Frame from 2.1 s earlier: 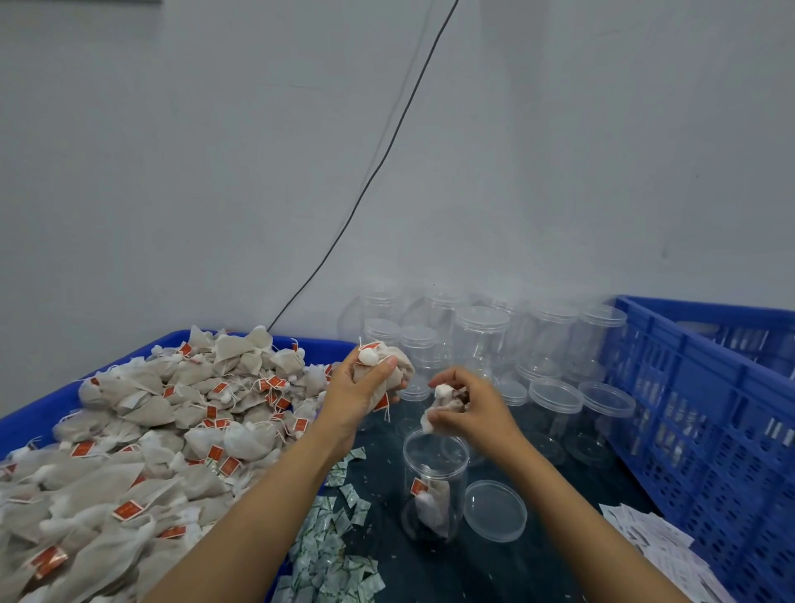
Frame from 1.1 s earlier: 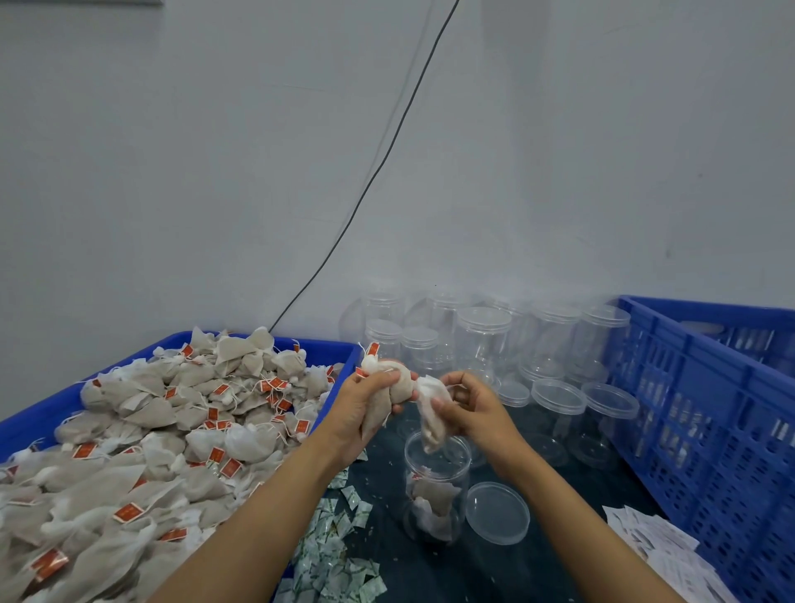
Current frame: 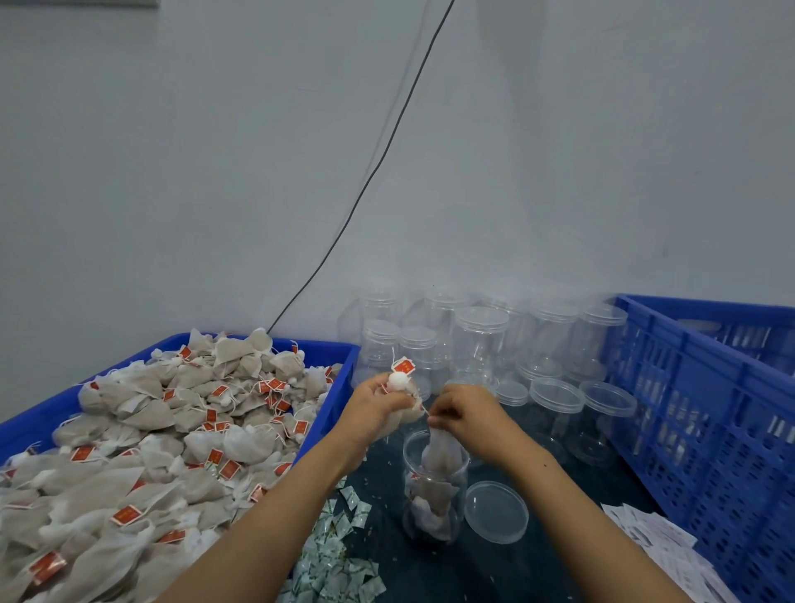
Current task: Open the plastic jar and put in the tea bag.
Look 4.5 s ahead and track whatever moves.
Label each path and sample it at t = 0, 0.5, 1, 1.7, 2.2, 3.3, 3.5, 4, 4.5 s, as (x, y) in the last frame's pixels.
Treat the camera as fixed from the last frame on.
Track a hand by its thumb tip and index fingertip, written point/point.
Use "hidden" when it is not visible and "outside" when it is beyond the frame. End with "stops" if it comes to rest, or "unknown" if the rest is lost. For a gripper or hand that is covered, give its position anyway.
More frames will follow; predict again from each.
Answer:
white tea bag with red tag: (442, 449) (433, 479) (439, 490) hidden hidden hidden hidden hidden hidden
bunch of white tea bags: (400, 397) (372, 414) (387, 408) (373, 414) hidden hidden hidden hidden hidden
white tea bag with red tag: hidden hidden hidden (433, 420) (433, 482) (435, 484) (435, 484) hidden hidden
left hand: (413, 400)/(413, 386) (380, 403)/(381, 394) (394, 387)/(400, 389) (386, 384)/(383, 376) (247, 438)/(226, 428) (352, 502)/(358, 494) (373, 453)/(376, 449) (444, 445)/(446, 447) (469, 513)/(397, 443)
right hand: (427, 413)/(424, 414) (443, 447)/(440, 445) (434, 422)/(425, 431) (428, 402)/(434, 398) (423, 460)/(421, 459) (494, 449)/(468, 448) (555, 463)/(530, 454) (600, 527)/(579, 506) (602, 528)/(590, 509)

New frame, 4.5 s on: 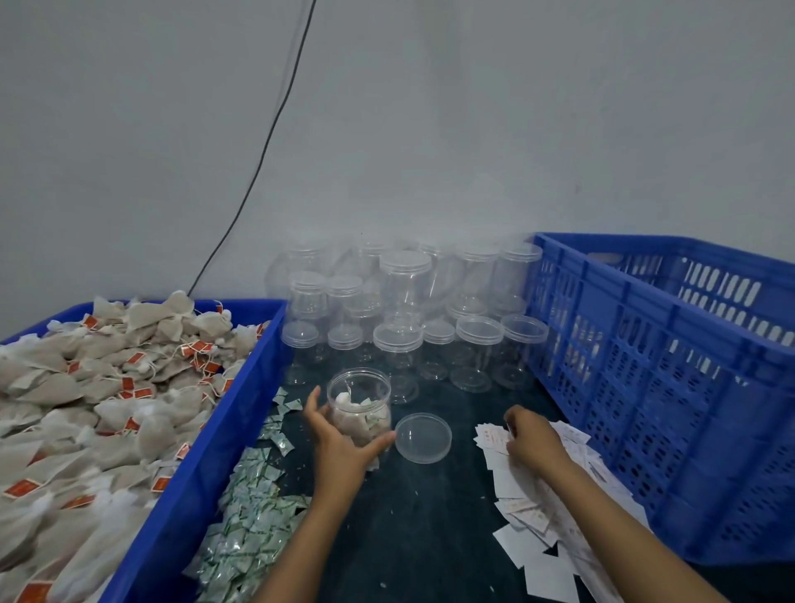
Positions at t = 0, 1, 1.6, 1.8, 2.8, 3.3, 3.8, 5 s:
clear plastic jar: (359, 416) (368, 417) (373, 417) (376, 417) (377, 416) (394, 441) (394, 430) (453, 311)
clear round jar lid: (422, 438) (422, 438) (417, 414) (426, 441) (382, 377) (392, 377) (391, 366) (458, 273)
white paper slip: (497, 436) (374, 404) (378, 407) (381, 409) hidden hidden hidden hidden
left hand: (395, 441)/(325, 387) (395, 457)/(346, 407) (391, 457)/(345, 398) (391, 456)/(345, 398) (401, 451)/(351, 387) (393, 452)/(401, 430) (399, 449)/(395, 409) (485, 349)/(438, 298)
right hand: (516, 439)/(506, 425) (393, 361)/(369, 362) (402, 444)/(412, 352) (421, 406)/(390, 341) (364, 388)/(374, 368) (380, 384)/(370, 372) (373, 380)/(363, 362) (426, 296)/(466, 237)

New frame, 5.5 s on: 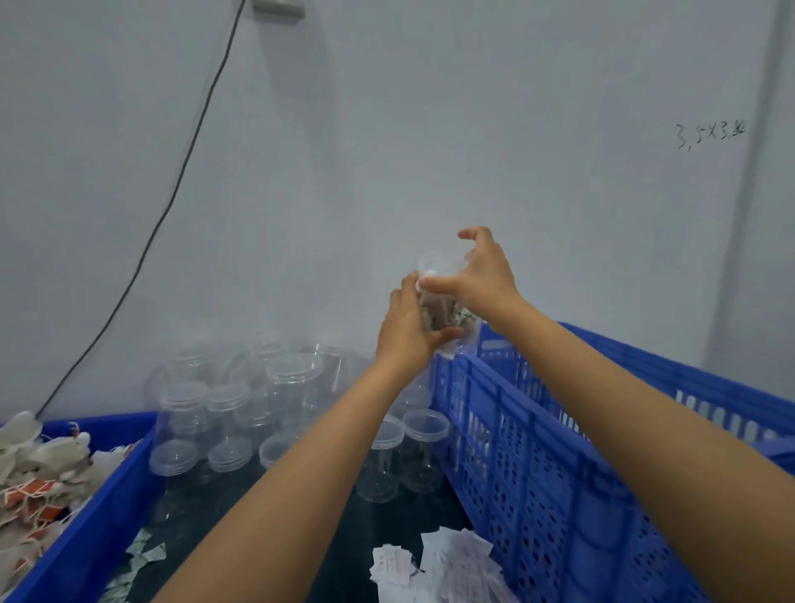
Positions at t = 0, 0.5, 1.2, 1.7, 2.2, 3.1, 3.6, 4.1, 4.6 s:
clear plastic jar: (447, 308) (525, 369) hidden hidden hidden hidden hidden hidden hidden
clear round jar lid: (445, 269) (523, 330) hidden hidden hidden hidden hidden hidden hidden
clear plastic jar: (296, 397) (296, 397) (296, 397) (296, 397) (296, 397) (282, 403) (270, 533) (253, 576) outside
clear round jar lid: (294, 367) (294, 367) (294, 367) (294, 367) (294, 367) (290, 373) (283, 489) (266, 540) (269, 552)
left hand: (461, 328)/(423, 276) (473, 347)/(498, 321) (488, 360)/(501, 378) (445, 358)/(449, 344) (307, 420)/(300, 395) (317, 425)/(259, 379) (308, 574)/(246, 490) outside/(246, 531) outside/(267, 573)
right hand: (418, 279)/(458, 232) (489, 330)/(526, 303) unknown

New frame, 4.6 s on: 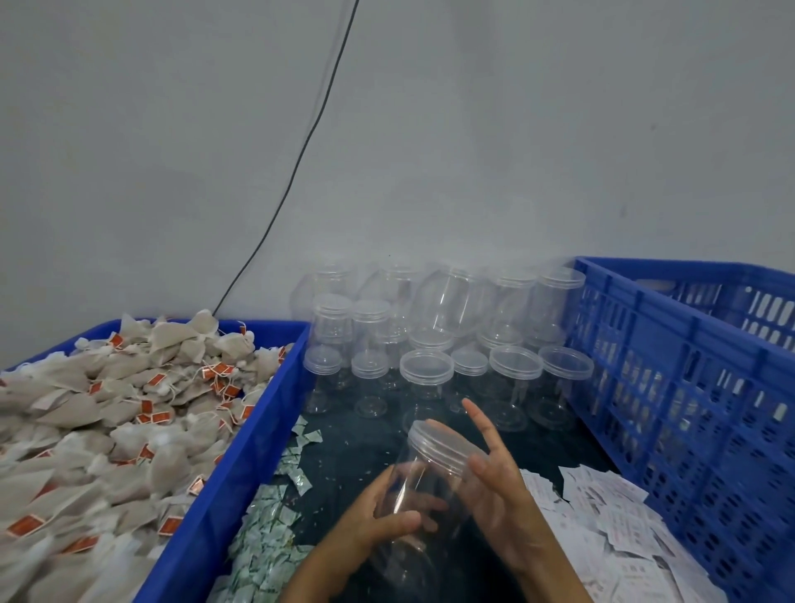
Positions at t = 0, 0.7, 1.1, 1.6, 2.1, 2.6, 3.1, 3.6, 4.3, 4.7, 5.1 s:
clear plastic jar: (424, 510) (421, 515) (428, 498) (418, 490) (396, 485) (383, 479) stops
clear round jar lid: (446, 448) (445, 452) (441, 437) (483, 427) (459, 486) (454, 498) stops
bunch of white tea bags: hidden hidden hidden hidden hidden hidden hidden hidden (115, 377) (129, 392) (141, 391)
left hand: (431, 527)/(425, 468) (420, 496)/(458, 513) (434, 499)/(430, 476) (428, 505)/(420, 464) (428, 526)/(384, 456) (282, 427)/(287, 389) (124, 448)/(134, 418) (191, 452)/(183, 436) (126, 377)/(110, 389) (143, 395)/(142, 404) (153, 394)/(148, 398)
right hand: (452, 471)/(460, 402) (471, 459)/(437, 423) (476, 433)/(458, 413) (492, 439)/(495, 413) (444, 509)/(455, 429) (448, 445)/(426, 391) (236, 401)/(198, 386) (211, 427)/(200, 412) (212, 497)/(209, 474) (187, 479)/(194, 460) (208, 486)/(206, 468)

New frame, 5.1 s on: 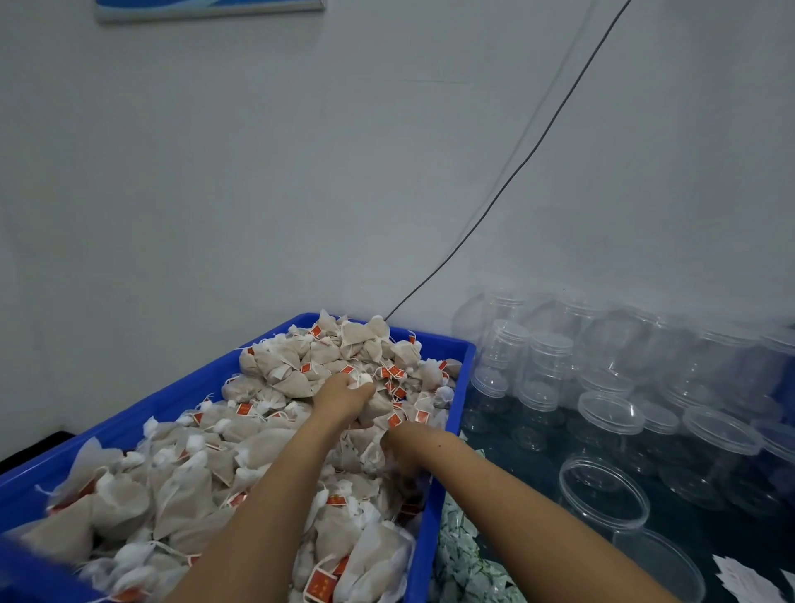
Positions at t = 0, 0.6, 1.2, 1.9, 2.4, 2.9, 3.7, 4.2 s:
bunch of white tea bags: (359, 380) (367, 408) (416, 378) (359, 381) (361, 405) (319, 399) (319, 389) (527, 392)
handful of white tea bags: hidden (414, 366) (471, 389) (415, 396) (402, 415) (410, 405) (426, 397) (640, 400)
left hand: (368, 385)/(362, 387) (371, 393)/(384, 391) (428, 352)/(426, 356) (354, 345)/(352, 356) (385, 382)/(383, 387) (335, 392)/(331, 387) (330, 357)/(322, 365) (534, 351)/(532, 365)
right hand: (407, 477)/(400, 460) (410, 379)/(417, 363) (444, 392)/(440, 373) (395, 401)/(390, 392) (379, 374)/(367, 381) (416, 390)/(404, 387) (421, 379)/(420, 385) (601, 374)/(605, 374)

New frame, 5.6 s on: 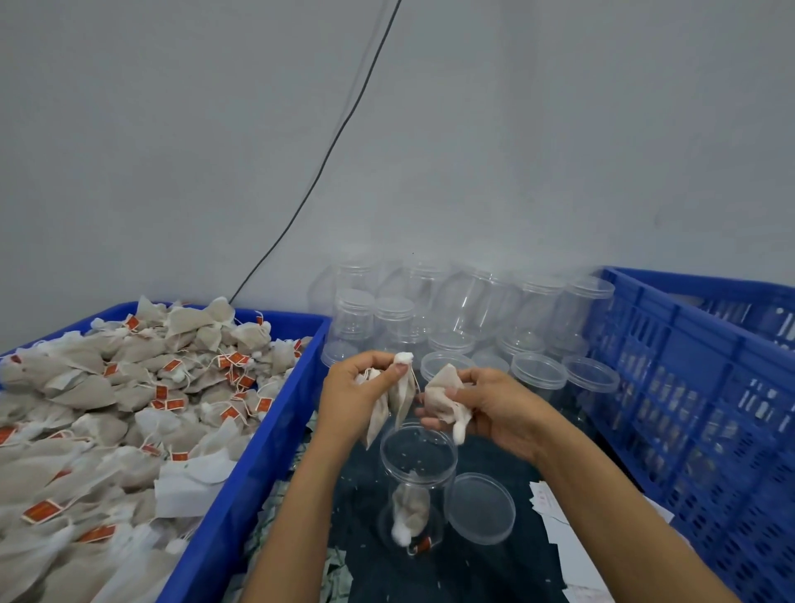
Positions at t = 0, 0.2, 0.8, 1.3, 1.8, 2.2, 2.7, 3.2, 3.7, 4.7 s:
bunch of white tea bags: (389, 398) (389, 404) (385, 402) (384, 398) (389, 406) (374, 428) (381, 432) (385, 455) (386, 450) (394, 410)
handful of white tea bags: (446, 400) (437, 411) (403, 510) stops
white tea bag with red tag: hidden hidden hidden (426, 435) (427, 503) (427, 503) (427, 503) (427, 503) (427, 503) hidden
white tea bag with red tag: hidden hidden hidden hidden (412, 380) (445, 375) (429, 406) (423, 457) (430, 460) (420, 480)
left hand: (404, 362)/(406, 360) (401, 371)/(405, 369) (402, 366)/(405, 366) (390, 349)/(399, 355) (410, 376)/(410, 363) (410, 394)/(413, 371) (422, 385)/(422, 380) (419, 424)/(418, 399) (400, 425)/(410, 401) (383, 361)/(396, 352)
right hand: (441, 396)/(429, 391) (430, 399)/(425, 400) (420, 367)/(419, 360) (413, 409)/(420, 402) (412, 385)/(406, 385) (455, 378)/(449, 376) (438, 382)/(428, 379) (415, 431)/(421, 418) (417, 427)/(421, 420) (418, 396)/(422, 403)

